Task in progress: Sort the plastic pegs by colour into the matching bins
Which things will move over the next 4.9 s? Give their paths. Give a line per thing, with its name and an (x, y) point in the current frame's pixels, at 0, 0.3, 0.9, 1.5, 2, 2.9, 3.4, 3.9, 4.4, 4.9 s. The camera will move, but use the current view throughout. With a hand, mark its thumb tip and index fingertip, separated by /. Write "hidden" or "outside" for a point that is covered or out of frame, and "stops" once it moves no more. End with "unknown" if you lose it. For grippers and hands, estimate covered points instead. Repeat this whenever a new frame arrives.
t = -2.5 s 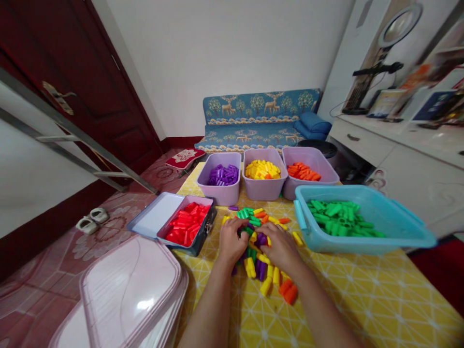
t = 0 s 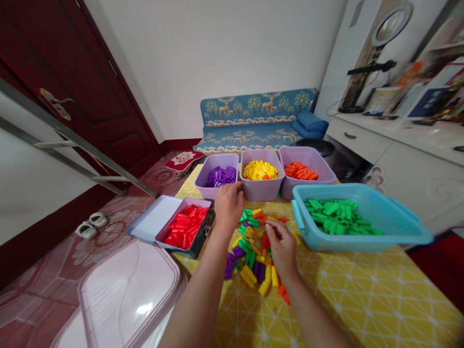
orange peg: hidden hidden hidden hidden (270, 228) (258, 224) (238, 220) (231, 217) (223, 214) (259, 228)
orange peg: hidden hidden hidden hidden (248, 231) (250, 228) (233, 225) (209, 231) (181, 239) (181, 239)
left hand: (241, 194)/(242, 184) (263, 234)/(257, 212) (252, 240)/(255, 227) (253, 245)/(256, 229) (255, 234)/(255, 231) (238, 215)/(253, 210) (225, 216)/(232, 212) unknown
right hand: (270, 226)/(266, 223) (274, 227)/(275, 216) (261, 241)/(253, 224) (275, 237)/(265, 228) (269, 229)/(264, 224) (264, 225)/(260, 217) (275, 222)/(269, 214) (273, 222)/(267, 217) (269, 223)/(264, 218) (258, 228)/(254, 223)

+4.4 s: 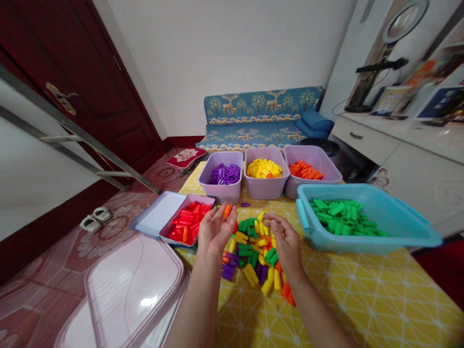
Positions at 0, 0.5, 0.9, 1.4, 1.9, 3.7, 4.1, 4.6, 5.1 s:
orange peg: (227, 211) (263, 226) (262, 225) (238, 238) (243, 240) hidden hidden hidden hidden
left hand: (218, 209)/(224, 203) (248, 214)/(256, 210) (226, 222)/(228, 215) unknown
right hand: (274, 222)/(268, 216) (262, 226)/(258, 221) (261, 228)/(259, 221) (239, 242)/(237, 234) (241, 243)/(240, 235) unknown

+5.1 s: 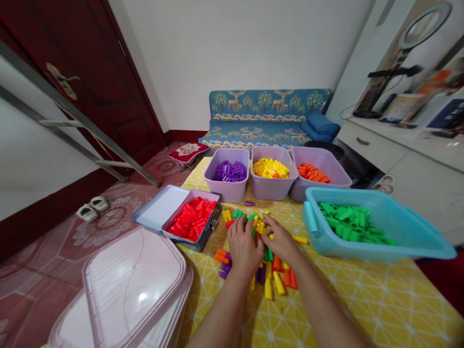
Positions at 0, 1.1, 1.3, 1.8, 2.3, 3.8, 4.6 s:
green pegs: hidden (246, 212) (246, 212) (246, 212) (246, 212) (254, 222) (280, 223)
red pegs: (230, 224) (230, 224) (230, 224) (230, 224) (230, 224) (244, 223) (253, 221)
left hand: (256, 237)/(254, 220) (257, 231)/(260, 222) (257, 228)/(259, 222) (259, 230)/(261, 223) (256, 227)/(257, 221) (244, 230)/(244, 214) (262, 236)/(265, 232)
right hand: (264, 236)/(261, 215) (271, 234)/(267, 224) (271, 234)/(267, 222) (271, 226)/(274, 219) (265, 233)/(263, 230) (253, 225)/(245, 218) (281, 223)/(278, 215)

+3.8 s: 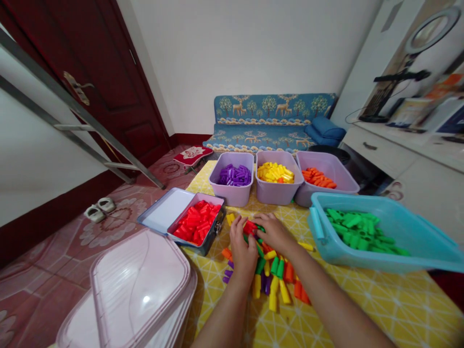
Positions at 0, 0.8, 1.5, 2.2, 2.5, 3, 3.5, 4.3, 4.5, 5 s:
green pegs: (259, 227) (286, 230) hidden hidden hidden hidden hidden hidden hidden hidden
green pegs: hidden hidden hidden (272, 245) (268, 242) (272, 234) (336, 225) hidden hidden hidden
green double peg: hidden hidden hidden (255, 241) (255, 235) (255, 231) (257, 232) (257, 229) (258, 230) (269, 235)
red pegs: (249, 228) (259, 228) stops
pile of mixed-colour pegs: (269, 265) (269, 265) (269, 265) (270, 275) stops
left hand: (248, 236)/(248, 219) (266, 242)/(270, 237) (256, 243)/(248, 236) (251, 251)/(260, 235) (261, 243)/(261, 228) (265, 239)/(259, 226) (265, 242)/(262, 227) (263, 234)/(260, 227) (263, 234)/(262, 227) (268, 241)/(266, 228)
right hand: (258, 230)/(249, 223) (286, 230)/(284, 221) (310, 220)/(303, 211) (283, 254)/(265, 235) (269, 250)/(259, 232) (268, 237)/(263, 227) (341, 215)/(338, 210) (350, 217)/(356, 209) (363, 217)/(332, 205) (271, 237)/(265, 229)

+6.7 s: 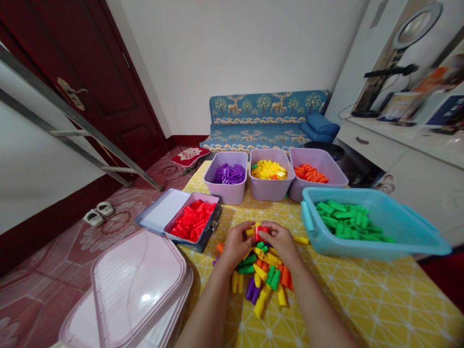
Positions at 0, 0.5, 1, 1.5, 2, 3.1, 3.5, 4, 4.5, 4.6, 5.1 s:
red pegs: (261, 232) (262, 236) (266, 229) (254, 223) hidden hidden hidden hidden hidden hidden hidden
yellow double peg: hidden hidden hidden hidden hidden (254, 230) (261, 233) (256, 228) (264, 216) (267, 178) hidden
left hand: (252, 238)/(256, 223) (250, 233)/(253, 221) (252, 236)/(257, 228) (253, 227)/(253, 222) (214, 211)/(222, 207) (249, 238)/(253, 222) (254, 237)/(256, 220) (257, 233)/(258, 226) (250, 233)/(254, 228) (250, 232)/(254, 229) (257, 219)/(264, 207)
right hand: (259, 232)/(259, 226) (261, 240)/(259, 228) (267, 233)/(264, 225) (261, 225)/(262, 218) (258, 228)/(257, 220) (259, 238)/(253, 225) (260, 239)/(256, 227) (261, 229)/(260, 224) (269, 217)/(266, 208) (277, 198)/(280, 185) (266, 224)/(260, 219)

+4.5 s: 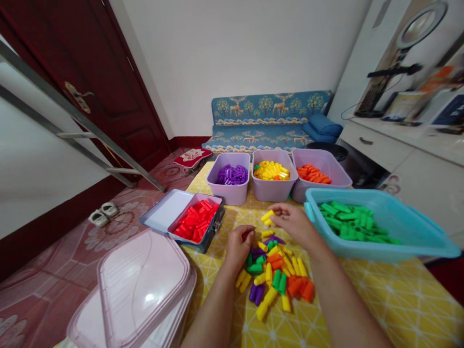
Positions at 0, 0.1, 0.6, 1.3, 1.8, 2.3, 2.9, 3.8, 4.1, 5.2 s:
green double peg: (257, 167) (257, 167) (257, 167) hidden hidden hidden (267, 176) hidden hidden hidden
yellow double peg: (268, 217) (270, 179) hidden hidden hidden hidden hidden hidden hidden hidden
orange peg: (276, 178) (276, 178) (276, 178) (278, 176) hidden hidden (279, 179) (347, 204) (324, 204) hidden
left hand: (253, 234)/(257, 229) (253, 233)/(257, 229) (260, 220)/(267, 208) (264, 174)/(268, 168) (269, 173)/(266, 168) unknown
right hand: (272, 218)/(269, 209) (280, 199)/(283, 185) (270, 225)/(263, 219) (282, 176)/(274, 175) (278, 182)/(273, 180) (278, 170)/(273, 166) (273, 180)/(271, 176) (350, 202)/(341, 201) (324, 201)/(319, 201) (278, 290)/(278, 253)

